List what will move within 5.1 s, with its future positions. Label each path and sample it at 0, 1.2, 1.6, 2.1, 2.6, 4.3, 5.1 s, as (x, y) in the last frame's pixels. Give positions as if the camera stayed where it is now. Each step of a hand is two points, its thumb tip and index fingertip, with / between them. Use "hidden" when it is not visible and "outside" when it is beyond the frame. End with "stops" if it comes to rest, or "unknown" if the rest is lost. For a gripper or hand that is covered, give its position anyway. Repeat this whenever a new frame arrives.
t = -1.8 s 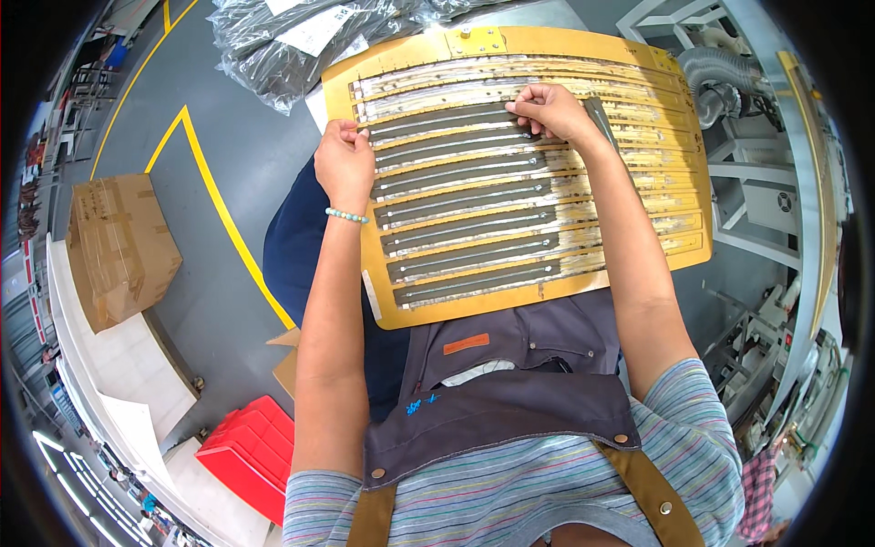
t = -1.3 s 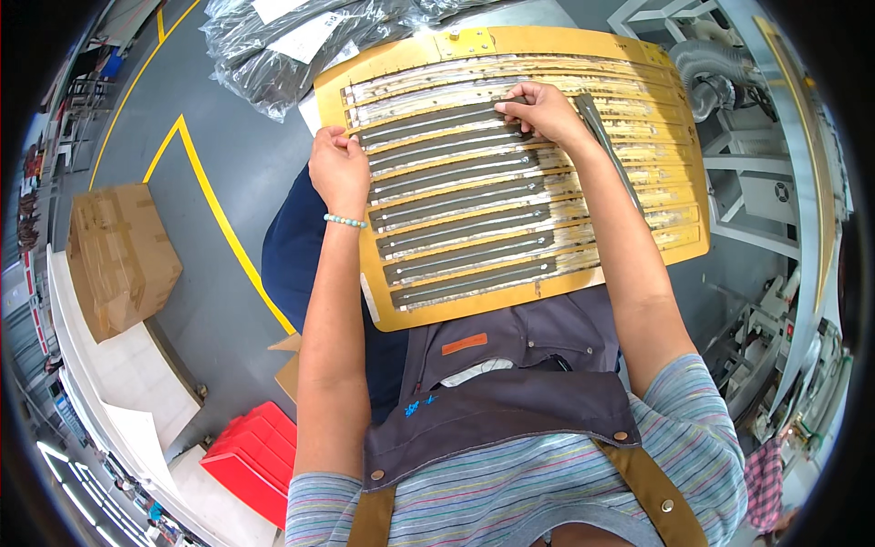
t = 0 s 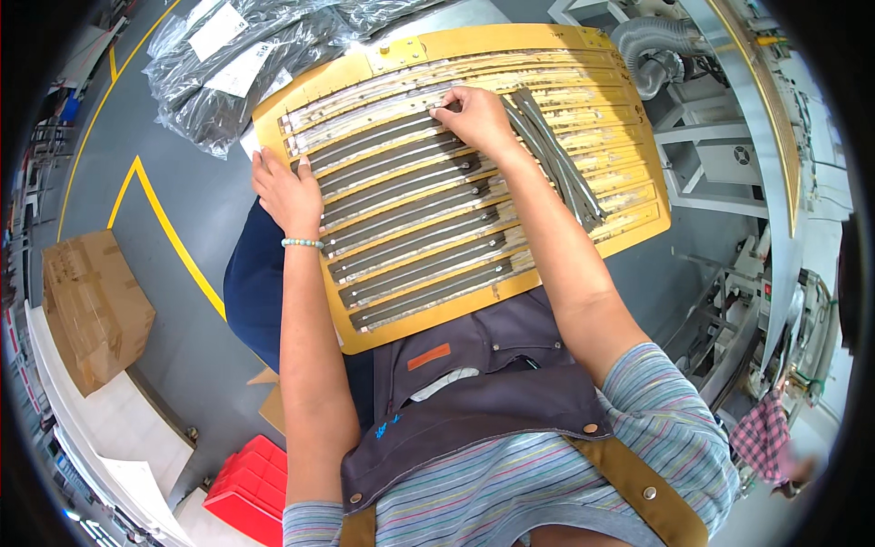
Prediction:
dark gray zipper: hidden hidden hidden hidden hidden (557, 149) (403, 218)
left hand: (304, 160)/(264, 149) (434, 147)/(443, 124) (430, 139)/(447, 118) (424, 138)/(448, 119) (446, 138)/(464, 113) outside (331, 230)/(330, 226)
right hand: (432, 113)/(447, 111) (457, 107)/(461, 110) (458, 109)/(460, 110) (458, 111)/(462, 107) (499, 114)/(500, 111) (546, 114)/(546, 112) (474, 206)/(474, 204)

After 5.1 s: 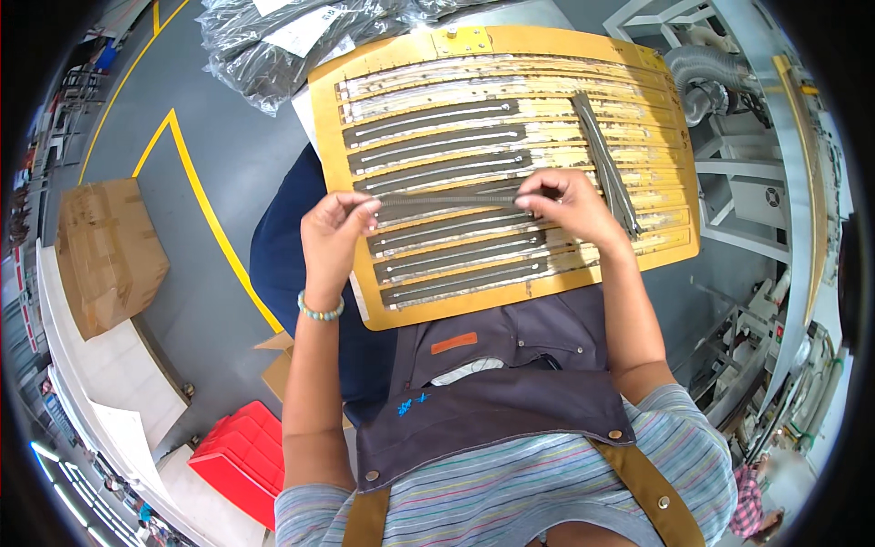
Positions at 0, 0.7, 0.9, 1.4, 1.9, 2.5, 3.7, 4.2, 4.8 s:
dark gray zipper: (448, 202) (416, 96) (419, 95) (421, 96) (417, 97) (417, 97) (416, 99) (413, 100) (408, 103)
left hand: (373, 203)/(372, 200) (344, 115)/(330, 106) (345, 113)/(330, 104) (350, 108)/(295, 101) (349, 109)/(300, 99) (349, 109)/(302, 98) (484, 110)/(495, 89) (476, 104)/(496, 91) (480, 103)/(502, 87)
right hand: (519, 201)/(520, 199) (481, 82)/(492, 88) (481, 82)/(493, 88) (478, 82)/(490, 87) (478, 84)/(487, 81) (479, 82)/(491, 80) (501, 80)/(508, 81) (508, 85)/(512, 79) (537, 90)/(537, 85)

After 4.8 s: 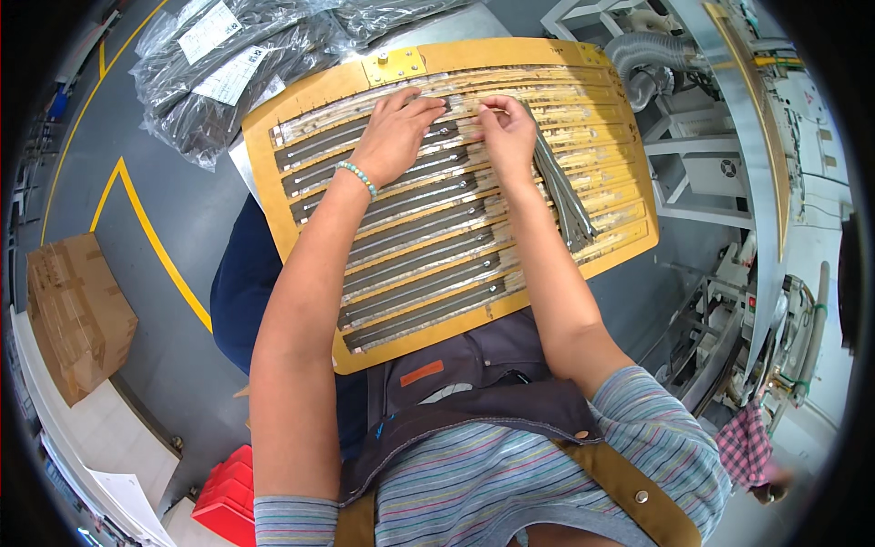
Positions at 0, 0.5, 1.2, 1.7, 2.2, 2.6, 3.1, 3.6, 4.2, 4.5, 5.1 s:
dark gray zipper: (351, 135) (369, 123) (361, 125) stops
dark gray zipper: hidden hidden (556, 179) (470, 207) (408, 220) (375, 152) (359, 105) stops
bunch of dark gray zippers: (558, 179) (538, 159) (547, 154) stops
left hand: (426, 127)/(447, 108) (388, 149)/(400, 122) (302, 177)/(302, 151) (460, 208)/(460, 195) (332, 232)/(332, 225) (298, 162)/(299, 161) (286, 128)/(282, 132) (284, 129)/(278, 132) (287, 126)/(242, 117) stops
right hand: (483, 106)/(484, 101) (548, 143)/(546, 137) (550, 153)/(556, 150) (492, 214)/(491, 205) (478, 218)/(479, 217) (458, 140)/(459, 141) (425, 82)/(434, 85) (420, 81)/(429, 84) stops

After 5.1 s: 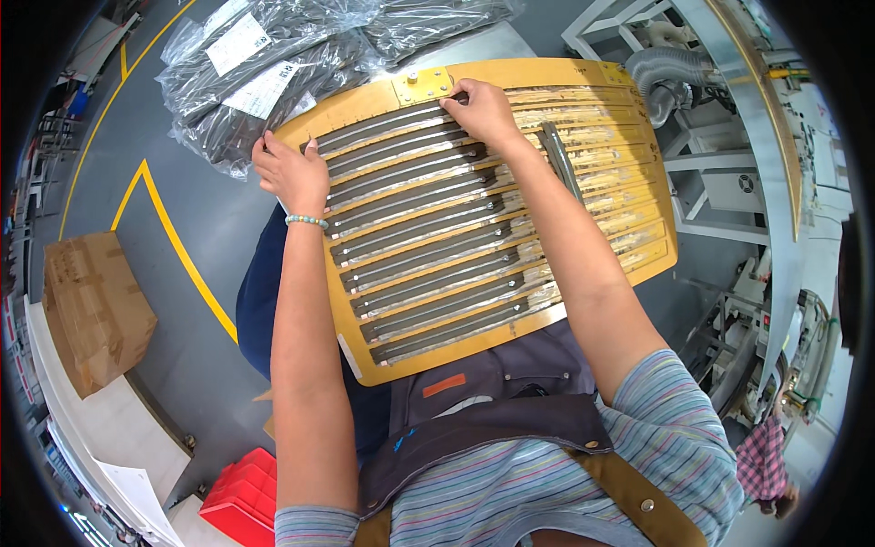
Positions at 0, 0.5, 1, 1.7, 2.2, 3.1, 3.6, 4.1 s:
left hand: (311, 144)/(266, 135) (316, 141)/(271, 133) (315, 144)/(285, 139) (317, 144)/(306, 153) (351, 144)/(350, 130) (445, 138)/(451, 109) (446, 138)/(455, 110) (435, 132)/(457, 111)
right hand: (441, 103)/(452, 99) (445, 101)/(454, 96) (445, 101)/(454, 96) (444, 102)/(454, 97) (450, 96)/(459, 95) (461, 99)/(464, 103) stops

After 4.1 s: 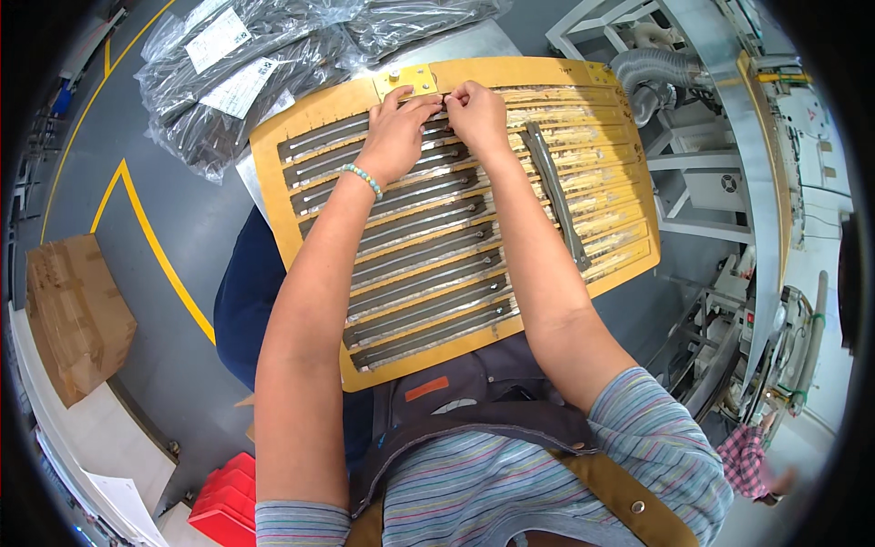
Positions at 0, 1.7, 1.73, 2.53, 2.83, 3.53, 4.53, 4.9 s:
left hand: (415, 131)/(438, 110) (415, 122)/(440, 108) (414, 122)/(441, 108) (413, 122)/(438, 109) (436, 128)/(446, 108) (286, 152)/(275, 139) (289, 146)/(280, 156) (291, 146)/(278, 145)
right hand: (446, 101)/(450, 103) (445, 98)/(454, 94) (445, 98)/(454, 94) (451, 101)/(455, 98) (464, 95)/(467, 92) (469, 112)/(456, 93) (441, 130)/(433, 109) (427, 132)/(422, 110)

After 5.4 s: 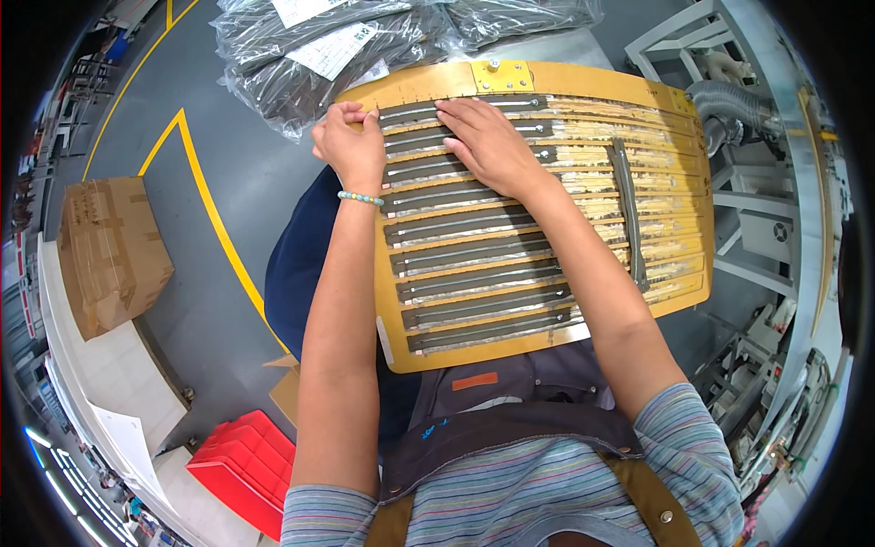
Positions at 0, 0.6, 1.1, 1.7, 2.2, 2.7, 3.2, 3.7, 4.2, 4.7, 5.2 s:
dark gray zipper: (437, 109) (458, 104) stops
bunch of dark gray zippers: (630, 212) (630, 212) (630, 212) (630, 212) (630, 212) (632, 206) (655, 208) outside outside (288, 8) hidden
left hand: (373, 114)/(360, 108) (371, 112)/(355, 104) (362, 123)/(334, 110) (380, 115)/(320, 100) (474, 134)/(476, 112) (369, 163)/(363, 134) (370, 192)/(340, 188) (385, 189)/(353, 186) (378, 188)/(349, 188) (375, 187)/(349, 190) (371, 186)/(349, 191)
right hand: (450, 140)/(442, 112) (413, 149)/(408, 120) (389, 159)/(392, 125) (543, 156)/(559, 130) (542, 155)/(557, 128) (624, 205)/(642, 183) (649, 204)/(637, 201) outside (519, 166)/(517, 139) (391, 189)/(389, 152) (496, 223)/(488, 192)

